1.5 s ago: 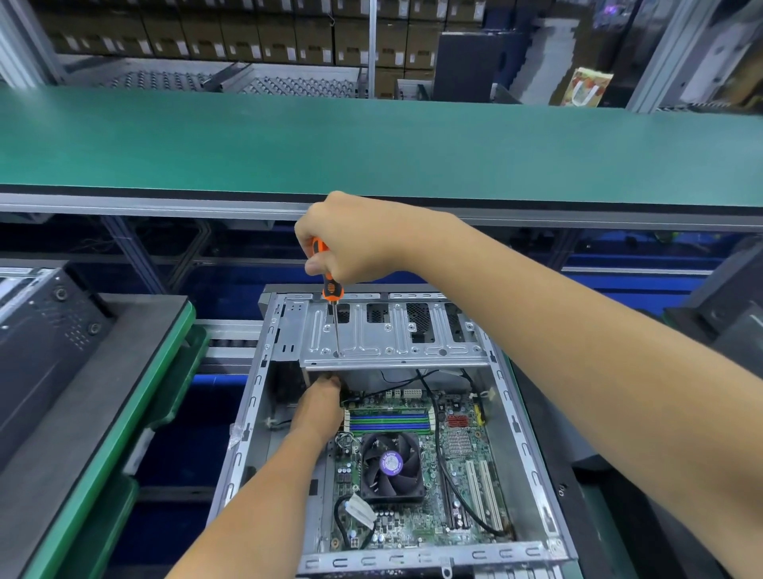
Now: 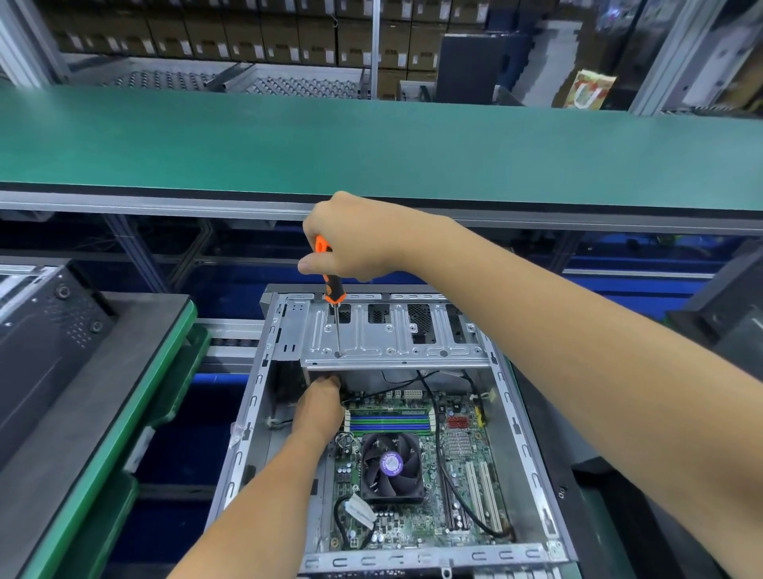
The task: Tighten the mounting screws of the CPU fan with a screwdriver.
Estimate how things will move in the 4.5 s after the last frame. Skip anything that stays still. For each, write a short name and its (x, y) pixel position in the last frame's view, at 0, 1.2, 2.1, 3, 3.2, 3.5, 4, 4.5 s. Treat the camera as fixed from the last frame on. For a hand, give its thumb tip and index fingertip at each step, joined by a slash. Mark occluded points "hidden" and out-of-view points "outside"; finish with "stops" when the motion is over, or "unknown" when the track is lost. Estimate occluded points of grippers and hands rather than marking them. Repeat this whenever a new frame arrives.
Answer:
right hand: (302, 253)/(334, 249) (329, 255)/(315, 262) (323, 254)/(315, 259) (317, 249)/(325, 258) (306, 248)/(328, 251) (304, 240)/(339, 244) (316, 251)/(341, 259) (328, 255)/(330, 262)

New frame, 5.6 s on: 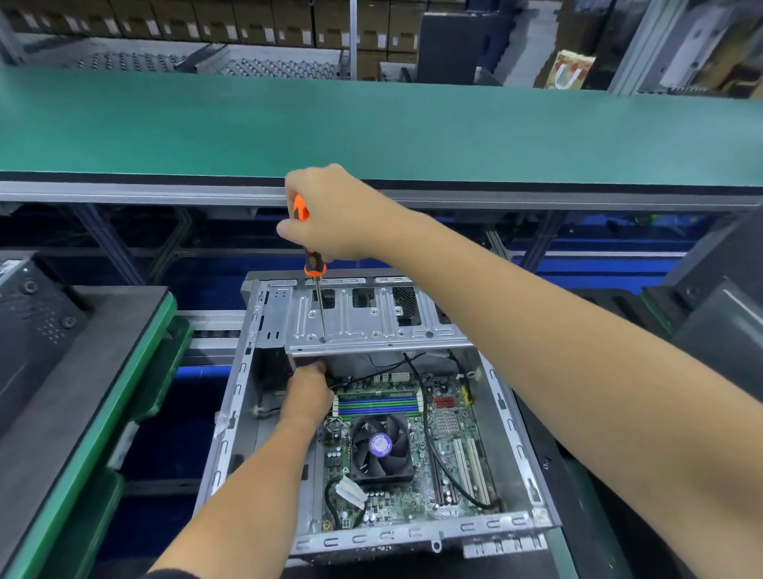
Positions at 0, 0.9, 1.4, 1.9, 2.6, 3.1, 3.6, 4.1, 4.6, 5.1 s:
long screwdriver with orange and black handle: (315, 270) (379, 170) (510, 159) (647, 266) (621, 327) (610, 327) (616, 333) (636, 292) (672, 193) (482, 212)
left hand: (310, 390)/(323, 383) (318, 380)/(316, 385) (396, 341)/(398, 356) (559, 381)/(570, 390) (559, 450)/(555, 440) (549, 438)/(547, 433) (553, 439)/(548, 433) (566, 399)/(573, 410) (534, 316)/(549, 332) (368, 336)/(370, 354)
right hand: (282, 214)/(297, 210) (375, 47)/(420, 71) outside/(565, 36) (639, 178)/(674, 195) (613, 262)/(632, 274) (601, 265)/(615, 275) (598, 271)/(628, 283) (634, 225)/(651, 241) (725, 110)/(738, 136) (514, 134)/(524, 158)

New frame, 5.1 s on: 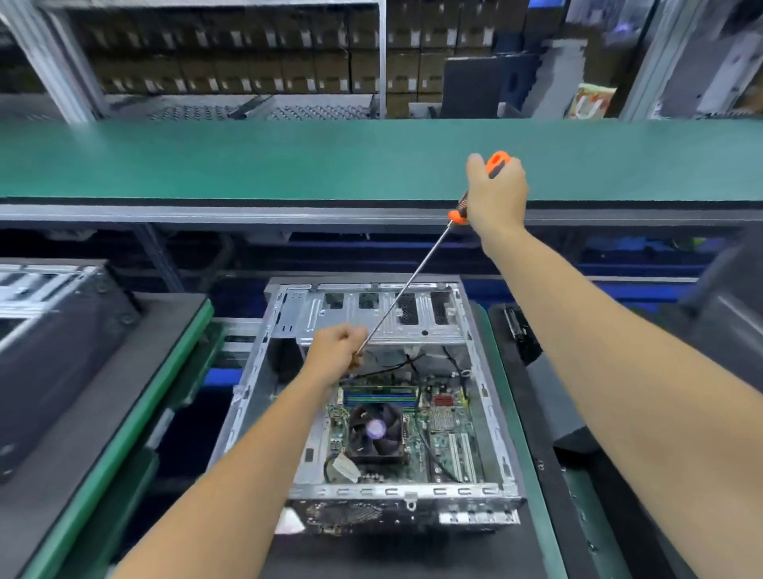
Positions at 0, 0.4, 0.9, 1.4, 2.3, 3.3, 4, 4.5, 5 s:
long screwdriver with orange and black handle: (457, 218) (393, 226) (382, 228) (381, 227) (383, 228) (339, 254) (310, 284) (307, 296) (298, 303)
left hand: (363, 328)/(365, 344) (323, 379)/(332, 382) (329, 386)/(335, 387) (335, 385)/(342, 382) (333, 379)/(335, 374) (323, 393)/(328, 391) (316, 401)/(332, 406) stops
right hand: (479, 153)/(487, 172) (400, 158)/(413, 174) (383, 161)/(398, 176) (381, 158)/(394, 173) (389, 160)/(402, 177) (325, 187)/(348, 200) (281, 227)/(307, 231) (274, 242)/(301, 243) (259, 260)/(292, 253)

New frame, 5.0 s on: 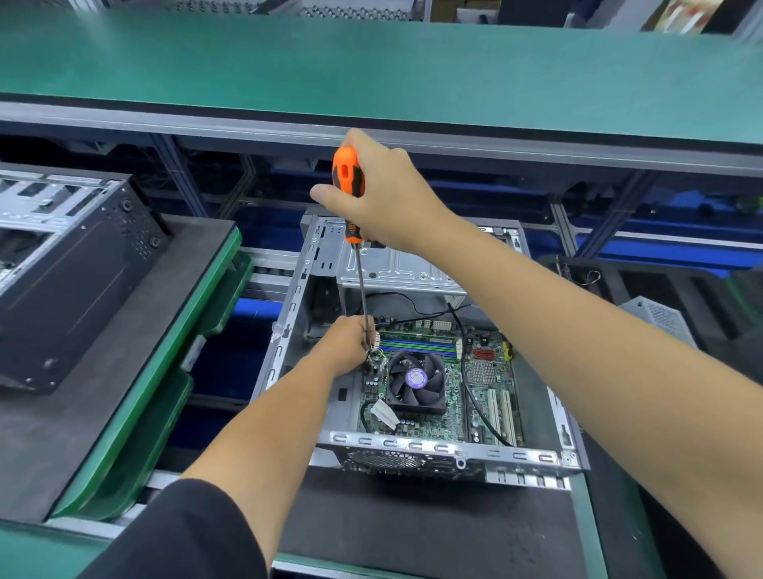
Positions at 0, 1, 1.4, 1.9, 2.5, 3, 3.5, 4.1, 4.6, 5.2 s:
long screwdriver with orange and black handle: (354, 239) (358, 241) (361, 243) (356, 246) (360, 248) (376, 244) (377, 245) (365, 245) (359, 247) (370, 241)
right hand: (312, 182)/(350, 177) (327, 187)/(337, 178) (355, 187)/(357, 202) (353, 194)/(340, 202) (334, 196)/(355, 202) (350, 181)/(378, 186) (351, 182)/(382, 192) (353, 194)/(359, 196) (362, 190)/(342, 205) (347, 184)/(372, 188)

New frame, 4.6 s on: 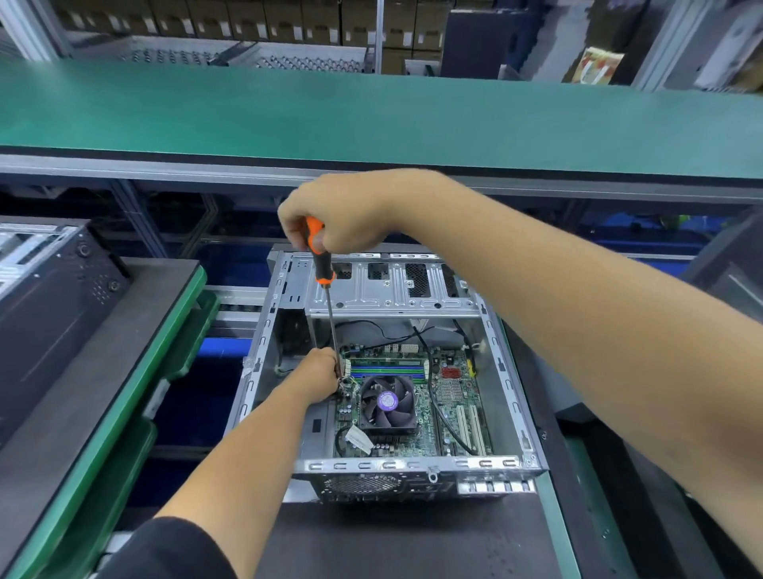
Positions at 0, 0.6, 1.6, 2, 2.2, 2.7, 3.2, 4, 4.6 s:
long screwdriver with orange and black handle: (324, 279) (334, 273) (339, 272) (340, 277) (340, 276) (347, 274) (331, 272) (356, 241) (622, 161)
left hand: (326, 373)/(336, 372) (324, 372)/(335, 374) (325, 375)/(335, 375) (325, 373)/(337, 375) (325, 373)/(337, 377) (326, 376)/(336, 379) (329, 375)/(335, 366) (333, 356)/(350, 369) (504, 320)/(526, 333)
right hand: (324, 229)/(307, 243) (311, 223)/(333, 226) (316, 227)/(330, 233) (335, 229)/(335, 235) (314, 221)/(346, 230) (333, 227)/(350, 227) (317, 234)/(323, 217) (332, 177)/(366, 175) (657, 47)/(673, 77)

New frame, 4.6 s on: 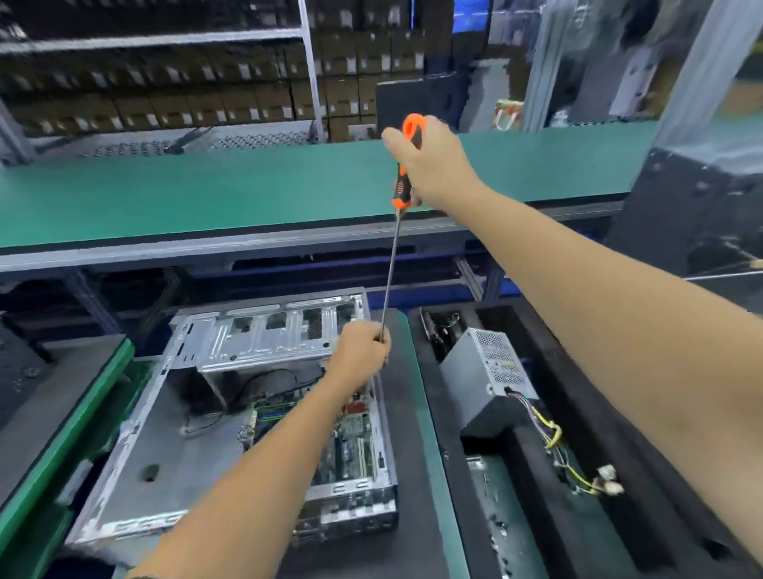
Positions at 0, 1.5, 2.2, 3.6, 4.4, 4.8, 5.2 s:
long screwdriver with orange and black handle: (399, 205) (454, 307) (442, 244) (207, 259) (222, 256) stops
left hand: (366, 349)/(382, 358) (444, 444)/(438, 432) (447, 358)/(449, 372) (241, 415)/(244, 415) (247, 400)/(243, 404) (247, 397)/(239, 401) (251, 404)/(241, 405)
right hand: (388, 122)/(410, 141) (432, 258)/(450, 266) (425, 180)/(442, 195) (181, 196)/(198, 211) (201, 191)/(217, 206) stops

